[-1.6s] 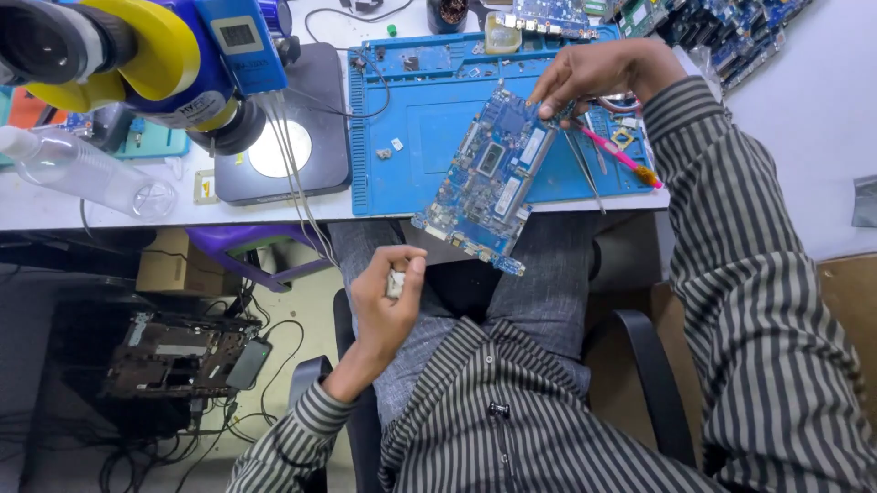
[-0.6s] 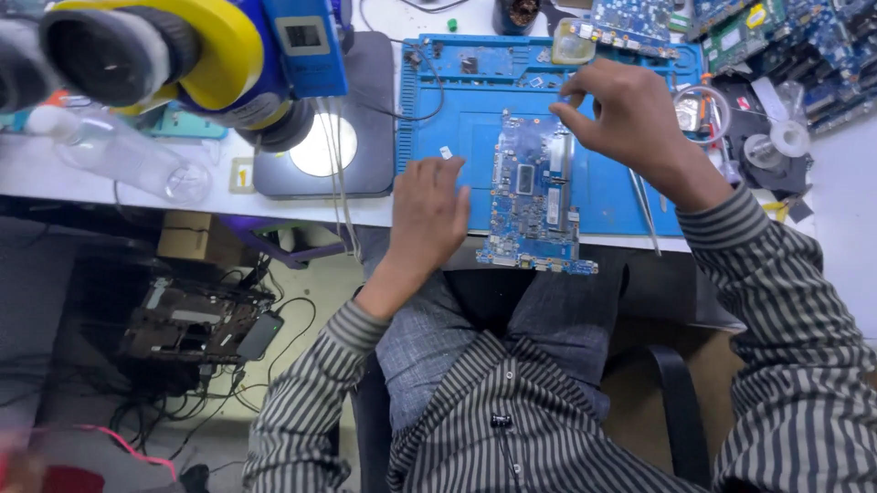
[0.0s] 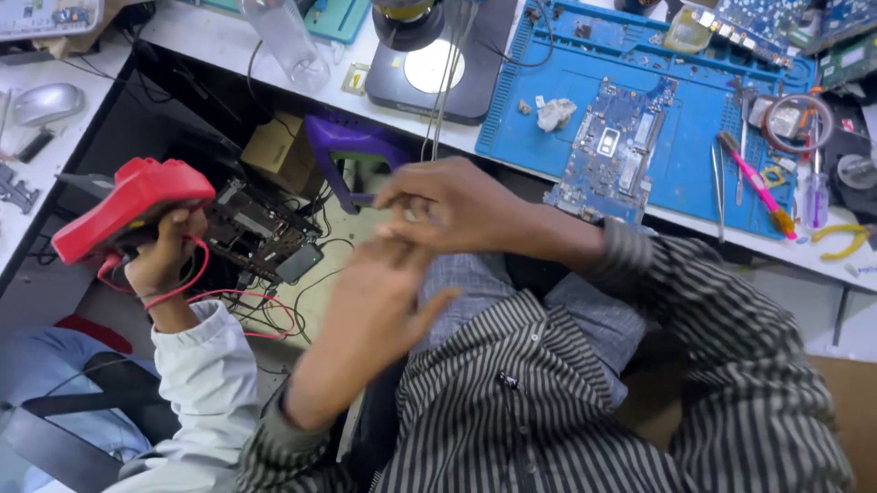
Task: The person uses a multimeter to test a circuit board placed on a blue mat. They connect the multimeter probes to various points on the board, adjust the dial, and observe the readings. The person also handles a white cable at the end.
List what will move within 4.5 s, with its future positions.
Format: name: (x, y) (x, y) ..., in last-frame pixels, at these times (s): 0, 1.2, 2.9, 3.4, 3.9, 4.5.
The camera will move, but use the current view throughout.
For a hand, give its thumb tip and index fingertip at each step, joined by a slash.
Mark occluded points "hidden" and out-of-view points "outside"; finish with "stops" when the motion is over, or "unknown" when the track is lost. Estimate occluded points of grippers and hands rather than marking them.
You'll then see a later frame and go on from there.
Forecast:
crumpled white tissue: (555, 114) (555, 114) (555, 114) (555, 114) (538, 100) (518, 82)
red digital multimeter: (134, 208) (317, 160) (605, 50) (580, 36) (604, 28) (576, 45)
red test probe with lead: hidden (170, 220) (124, 205) (456, 196) hidden hidden
left hand: (451, 297)/(437, 232) (183, 236)/(186, 238) (102, 218)/(120, 214) (494, 150)/(482, 157) (497, 118)/(500, 115) (531, 141)/(524, 120)
right hand: (383, 230)/(381, 209) (367, 193)/(379, 123) (624, 37)/(619, 29) (598, 15)/(589, 17) (621, 12)/(610, 11) (591, 34)/(589, 13)

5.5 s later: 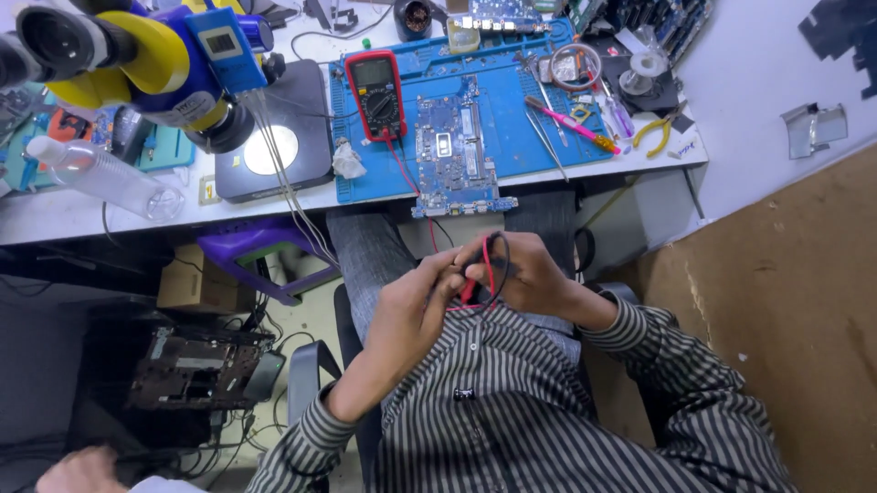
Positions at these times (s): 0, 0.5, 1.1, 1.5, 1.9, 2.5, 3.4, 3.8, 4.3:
red test probe with lead: (470, 285) (479, 270) (506, 238) (499, 263) (479, 267) (488, 269) (467, 271) (481, 274) (501, 227)
black test probe with lead: (463, 268) (474, 255) (378, 247) (403, 266) (411, 272) (395, 275) (399, 280) (407, 282) (308, 170)
left hand: (459, 282)/(462, 255) (473, 280)/(467, 272) (404, 236)/(401, 234) (436, 249)/(424, 247) (441, 255)/(431, 250) (426, 252)/(418, 251) (424, 257)/(417, 256) (438, 260)/(434, 260) (321, 167)/(336, 168)
right hand: (458, 271)/(453, 264) (466, 262)/(470, 267) (495, 237)/(497, 221) (484, 265)/(473, 254) (471, 267)/(460, 256) (476, 276)/(465, 264) (462, 272)/(437, 253) (469, 269)/(445, 259) (466, 199)/(438, 197)

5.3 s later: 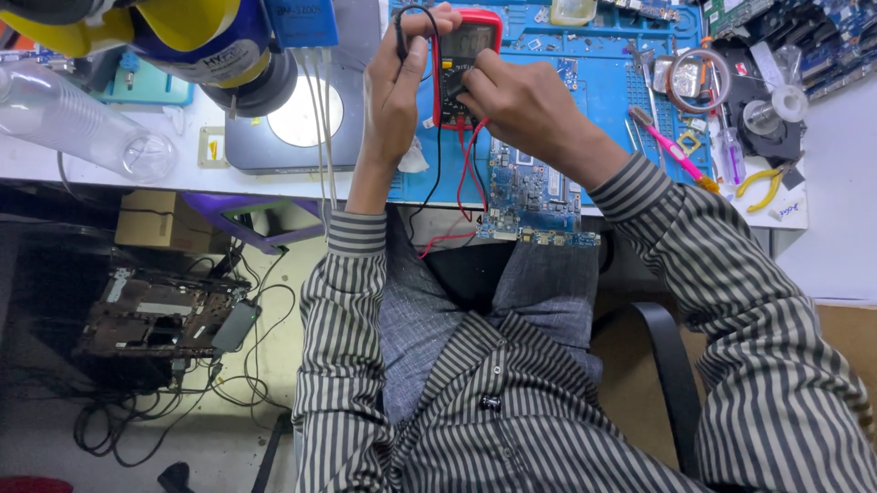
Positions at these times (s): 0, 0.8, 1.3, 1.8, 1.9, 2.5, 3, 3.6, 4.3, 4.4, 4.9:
red digital multimeter: (465, 68) (467, 71) (468, 72) (474, 80) (476, 83) (550, 93) (550, 93) (550, 93) (478, 59) stops
red test probe with lead: (482, 123) (483, 121) (481, 121) (549, 147) (594, 148) (669, 236) (707, 304) (691, 302) (547, 69) (538, 74) (540, 67)
black test probe with lead: (401, 41) (402, 34) (404, 33) (408, 56) (413, 58) (603, 205) (640, 307) (578, 334) (435, 110) (445, 105) (446, 111)
left hand: (416, 42)/(445, 24) (418, 35)/(445, 22) (418, 35)/(446, 24) (422, 35)/(448, 24) (431, 45)/(460, 30) (652, 202)/(658, 158) (691, 303)/(697, 256) (598, 345)/(614, 318) (462, 99)/(453, 98) (468, 102)/(460, 86) (472, 97)/(460, 79)
right hand: (459, 91)/(476, 86) (460, 94)/(478, 84) (461, 94)/(477, 86) (519, 97)/(515, 82) (602, 128)/(572, 99) (663, 224)/(675, 202) (688, 290)/(706, 268) (675, 299)/(682, 280) (518, 32)/outside (510, 37)/(493, 3) (511, 28)/(499, 13)

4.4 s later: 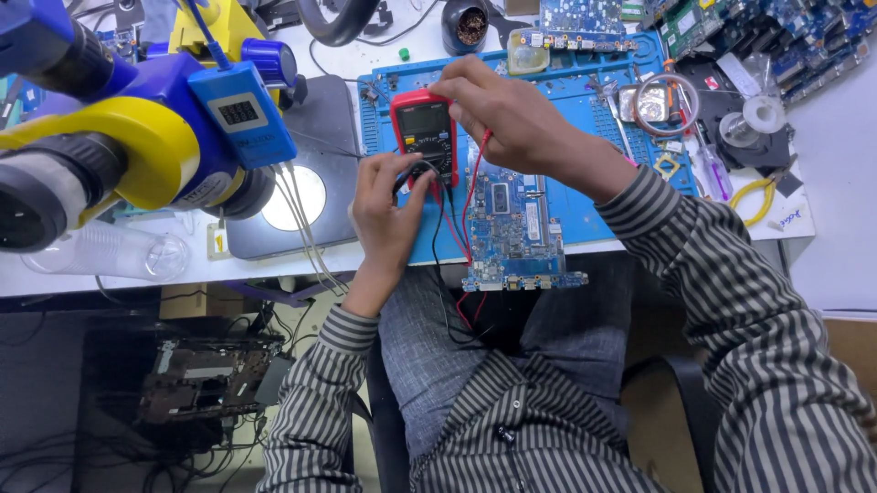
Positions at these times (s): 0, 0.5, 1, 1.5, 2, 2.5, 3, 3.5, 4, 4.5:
red test probe with lead: (486, 137) (487, 131) (494, 127) (462, 240) (466, 261) (471, 263) (520, 229) (470, 124) (477, 119) (479, 95)
black test probe with lead: (406, 177) (409, 181) (410, 186) (372, 253) (371, 271) (388, 276) (372, 270) (400, 174) (403, 174) (425, 193)
left hand: (428, 169)/(417, 158) (432, 163)/(417, 151) (428, 163)/(415, 160) (336, 253)/(397, 239) (357, 269)/(409, 253) (387, 267)/(421, 251) (370, 237)/(405, 240) (446, 189)/(415, 171) (445, 186)/(408, 165) (439, 161)/(427, 164)
right hand: (453, 110)/(432, 83) (452, 102)/(440, 90) (455, 104)/(441, 86) (459, 250)/(430, 228) (465, 268)/(439, 246) (475, 267)/(447, 254) (525, 232)/(490, 216) (452, 189)/(459, 117) (456, 176)/(460, 121) (469, 135)/(468, 105)

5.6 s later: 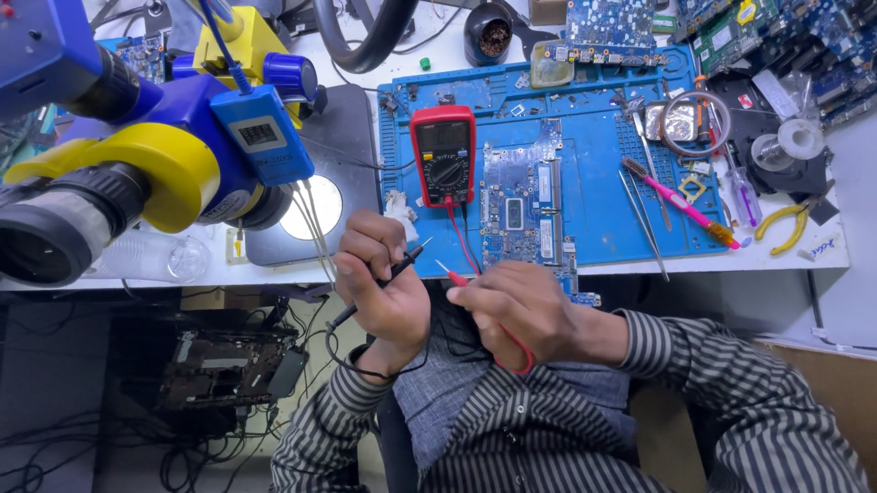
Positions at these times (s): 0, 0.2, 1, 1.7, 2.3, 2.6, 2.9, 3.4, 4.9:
red test probe with lead: (477, 297) (462, 291) (473, 321) (504, 307) (488, 284) (530, 239) (509, 126) (488, 125) (533, 287)
black test probe with lead: (380, 283) (383, 292) (366, 318) (396, 304) (435, 314) (493, 270) (513, 163) (495, 158) (436, 286)
left hand: (334, 255)/(385, 278) (339, 258)/(389, 283) (329, 289)/(387, 303) (342, 292)/(411, 298) (478, 292)/(457, 283) (434, 226)/(437, 214) (450, 177)/(438, 173) (449, 176)/(440, 188) (448, 280)/(444, 283)
right hand: (480, 310)/(444, 290) (468, 304)/(431, 286) (488, 328)/(448, 316) (499, 315)/(471, 315) (466, 301)/(469, 280) (506, 244)/(493, 231) (495, 140)/(475, 125) (472, 133)/(454, 123) (532, 293)/(497, 258)

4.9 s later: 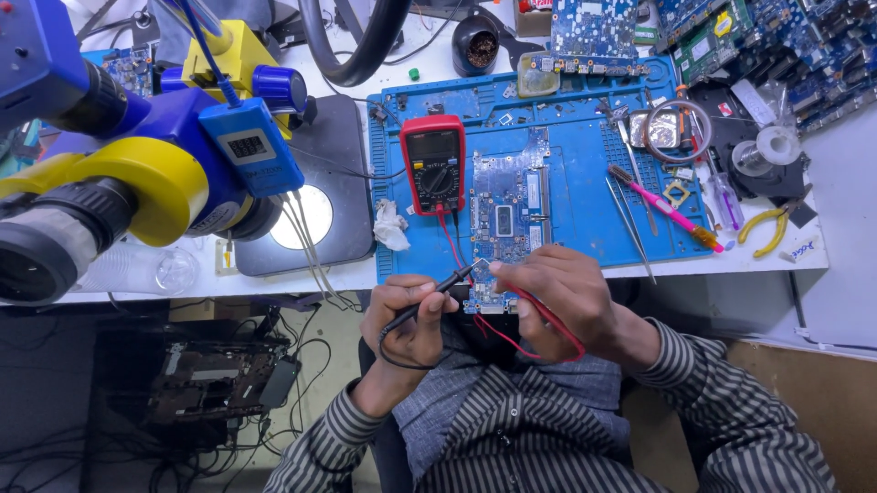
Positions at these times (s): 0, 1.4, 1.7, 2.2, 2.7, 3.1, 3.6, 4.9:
red test probe with lead: (525, 296) (489, 145) (484, 145) (499, 227) (504, 280) (507, 300) (517, 305) (485, 139)
black test probe with lead: (429, 296) (447, 174) (443, 168) (446, 244) (431, 274) (429, 288) (432, 304) (379, 159)
left hand: (441, 291)/(437, 293) (435, 180)/(428, 179) (432, 179)/(425, 180) (476, 239)/(452, 210) (439, 268)/(450, 263) (444, 283)/(446, 276) (455, 291)/(458, 288) (400, 140)/(401, 113)
right hand: (524, 303)/(488, 268) (473, 160)/(462, 147) (462, 154)/(447, 147) (476, 227)/(463, 210) (496, 283)/(473, 243) (498, 305)/(475, 278) (502, 303)/(478, 280) (451, 164)/(448, 111)

